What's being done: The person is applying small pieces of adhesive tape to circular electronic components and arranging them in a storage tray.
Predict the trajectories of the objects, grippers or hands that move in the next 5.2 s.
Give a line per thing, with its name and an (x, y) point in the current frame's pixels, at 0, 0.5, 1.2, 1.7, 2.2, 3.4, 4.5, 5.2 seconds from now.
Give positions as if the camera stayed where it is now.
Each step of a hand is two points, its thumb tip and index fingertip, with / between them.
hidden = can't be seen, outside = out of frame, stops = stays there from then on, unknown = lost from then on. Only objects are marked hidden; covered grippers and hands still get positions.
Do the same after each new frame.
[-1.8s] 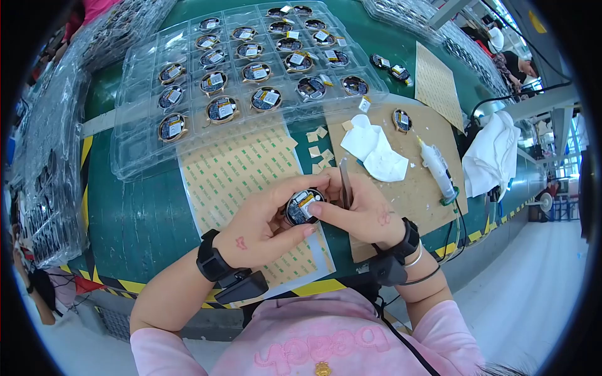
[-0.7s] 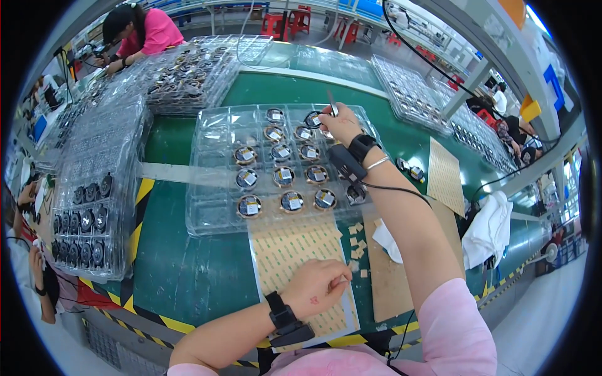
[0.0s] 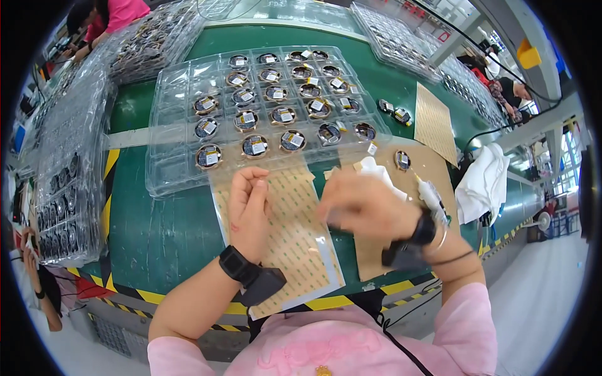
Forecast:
round smartwatch module with battery: (329, 133) (329, 133) (329, 133) (329, 133) (329, 133) (325, 137) (315, 214) (305, 217)
metal tweezers: (336, 217) (363, 256) (342, 257) (343, 222) (363, 191) (331, 122) (344, 206) (389, 201)
small tan backing paper scrap: (339, 232) (339, 232) (329, 243) (330, 217) (331, 214) hidden hidden hidden
left hand: (265, 182)/(267, 173) (276, 188)/(281, 181) (289, 200)/(293, 193) (289, 200)/(294, 193) (292, 200)/(297, 194) (295, 209)/(299, 204) (311, 226)/(310, 205) (316, 235)/(308, 194)
right hand: (331, 219)/(318, 211) (358, 247)/(350, 236) (345, 251)/(335, 244) (342, 223)/(341, 217) (350, 193)/(357, 189) (329, 135)/(335, 126) (321, 216)/(321, 204) (387, 192)/(382, 195)

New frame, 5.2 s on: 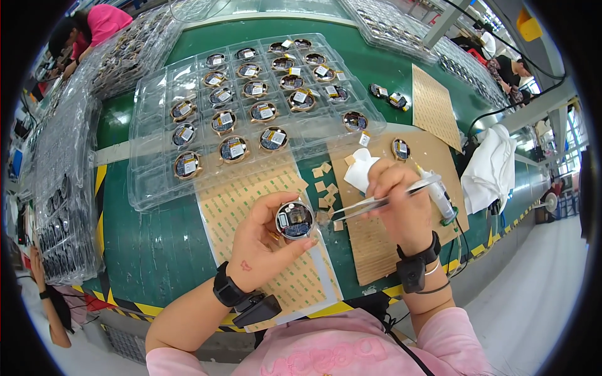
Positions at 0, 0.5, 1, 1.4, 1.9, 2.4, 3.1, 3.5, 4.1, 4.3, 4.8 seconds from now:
round smartwatch module with battery: (294, 220) (292, 227) (290, 230) (293, 235) (293, 234) (292, 231) (300, 242) (303, 247) (296, 231) (295, 232) (298, 236)
metal tweezers: (386, 198) (357, 232) (356, 228) (357, 214) (357, 217) (354, 234) (357, 211) (360, 209) (343, 261) (334, 262) (327, 255)
left hand: (307, 240)/(295, 195) (306, 247)/(290, 203) (304, 248)/(286, 209) (306, 255)/(290, 215) (306, 256)/(292, 216) (305, 251)/(289, 210) (308, 262)/(300, 223) (310, 268)/(305, 229) (310, 247)/(292, 210) (309, 245)/(294, 211) (309, 249)/(299, 215)
right hand: (383, 188)/(377, 192) (333, 242)/(347, 226) (327, 235)/(338, 222) (341, 217)/(346, 211) (347, 224)/(352, 213) (330, 236)/(340, 228) (342, 216)/(349, 213) (345, 220)/(352, 214) (318, 234)/(311, 224) (312, 233)/(304, 221) (311, 234)/(307, 226)

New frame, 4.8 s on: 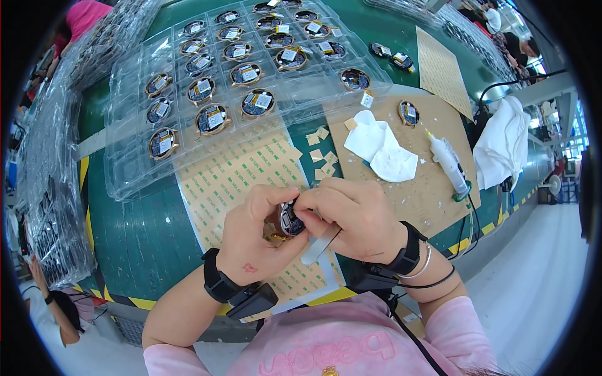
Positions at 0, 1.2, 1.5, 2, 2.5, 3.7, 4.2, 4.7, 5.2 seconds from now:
round smartwatch module with battery: (292, 217) (296, 222) (296, 224) (303, 237) (300, 238) (292, 229) (295, 231) (294, 230) (301, 232)
metal tweezers: (325, 239) (342, 243) (331, 244) (349, 257) (347, 265) (382, 164) (335, 183) (368, 180) (339, 257)
left hand: (306, 229)/(292, 192) (306, 236)/(294, 199) (310, 238)/(299, 200) (312, 257)/(305, 215) (308, 267)/(301, 217) (305, 260)/(289, 204) (307, 261)/(295, 206) (307, 260)/(295, 207) (311, 253)/(301, 209)
right hand: (306, 214)/(301, 206) (308, 223)/(309, 214) (306, 219)/(307, 212) (318, 237)/(314, 232) (315, 241)/(319, 234) (343, 165)/(347, 167) (334, 184)/(336, 174) (334, 185)/(335, 173) (325, 232)/(303, 221)

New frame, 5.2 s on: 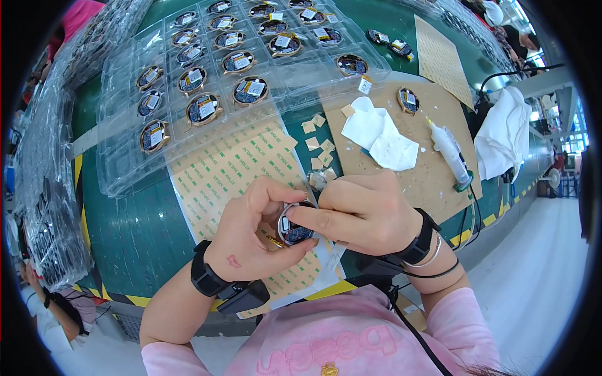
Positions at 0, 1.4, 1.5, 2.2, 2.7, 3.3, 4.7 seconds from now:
round smartwatch module with battery: (297, 224) (296, 227) (296, 227) (271, 185) (275, 187) (277, 194) (254, 154)
metal tweezers: (338, 250) (350, 246) (350, 246) (341, 169) (343, 165) (404, 156) (316, 278)
left hand: (308, 246)/(297, 199) (308, 246)/(295, 203) (308, 245)/(294, 203) (291, 203)/(265, 159) (291, 208)/(269, 159) (293, 226)/(281, 163) (282, 162)/(261, 131)
right hand: (322, 223)/(299, 213) (322, 227)/(321, 227) (321, 226)/(319, 226) (338, 175)/(338, 171) (338, 167)/(333, 159) (413, 127)/(370, 145) (292, 295)/(289, 288)

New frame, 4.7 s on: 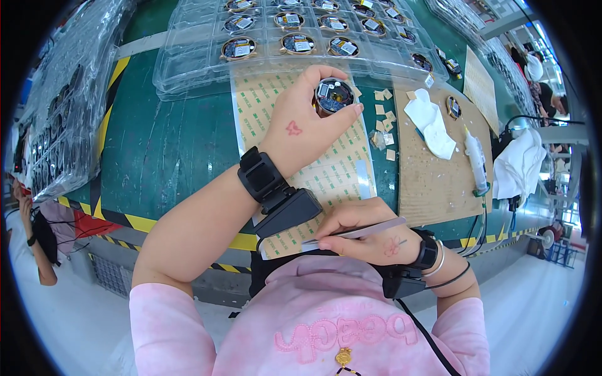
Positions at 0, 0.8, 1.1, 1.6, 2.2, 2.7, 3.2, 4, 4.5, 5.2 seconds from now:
round smartwatch module with battery: (333, 98) (329, 94) (343, 103) (355, 141) (354, 148) (351, 149) (341, 142) (353, 141) (347, 138) (344, 124)
metal tweezers: (356, 232) (357, 241) (410, 194) (429, 139) (423, 148) (420, 155) (399, 188) (418, 166) (428, 155) (437, 153)
small tan adhesive tape square: hidden (304, 250) (340, 225) (371, 143) (360, 148) (354, 150) (345, 143) (356, 141) (371, 129) (397, 113)
left hand: (360, 111)/(344, 82) (352, 110)/(332, 77) (359, 125)/(348, 83) (359, 165)/(370, 124) (354, 168)/(374, 134) (353, 169)/(370, 135) (340, 146)/(352, 125) (360, 158)/(363, 125) (357, 162)/(359, 118) (350, 149)/(352, 99)
right hand: (326, 247)/(325, 238) (329, 257)/(325, 250) (384, 216)/(375, 215) (415, 128)/(401, 139) (394, 144)/(388, 146) (388, 150)/(387, 149) (375, 167)/(382, 156) (389, 155)/(388, 148) (403, 151)/(397, 144) (415, 136)/(415, 125)

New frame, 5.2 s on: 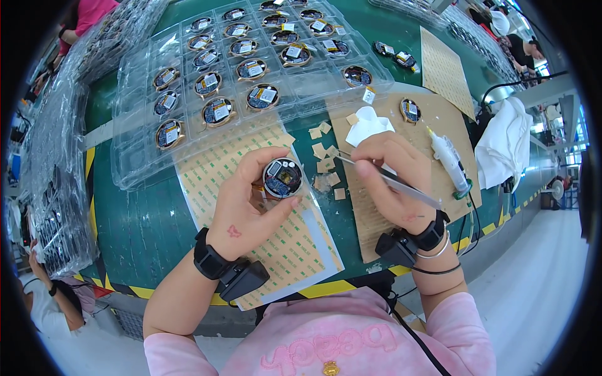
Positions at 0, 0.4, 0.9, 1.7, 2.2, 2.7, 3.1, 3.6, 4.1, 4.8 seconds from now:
round smartwatch module with battery: (282, 178) (300, 169) (311, 170) (304, 194) (303, 197) (300, 194) (303, 193) (302, 190) (296, 187) (299, 193)
metal tweezers: (388, 180) (358, 226) (322, 235) (362, 208) (361, 207) (355, 206) (353, 207) (347, 199) (339, 207) (324, 217)
left hand: (295, 200)/(284, 150) (286, 220)/(291, 136) (288, 229)/(299, 144) (298, 208)/(309, 166) (296, 203)/(307, 167) (294, 200)/(305, 170) (295, 202)/(305, 167) (294, 200)/(301, 163) (290, 196)/(296, 157) (291, 200)/(302, 165)
right hand: (360, 168)/(356, 158) (336, 195)/(322, 190) (309, 211)/(294, 196) (327, 193)/(324, 180) (327, 197)/(326, 188) (316, 201)/(320, 187) (316, 200)/(321, 189) (315, 196)/(315, 188) (326, 189)/(308, 177) (334, 201)/(308, 191)

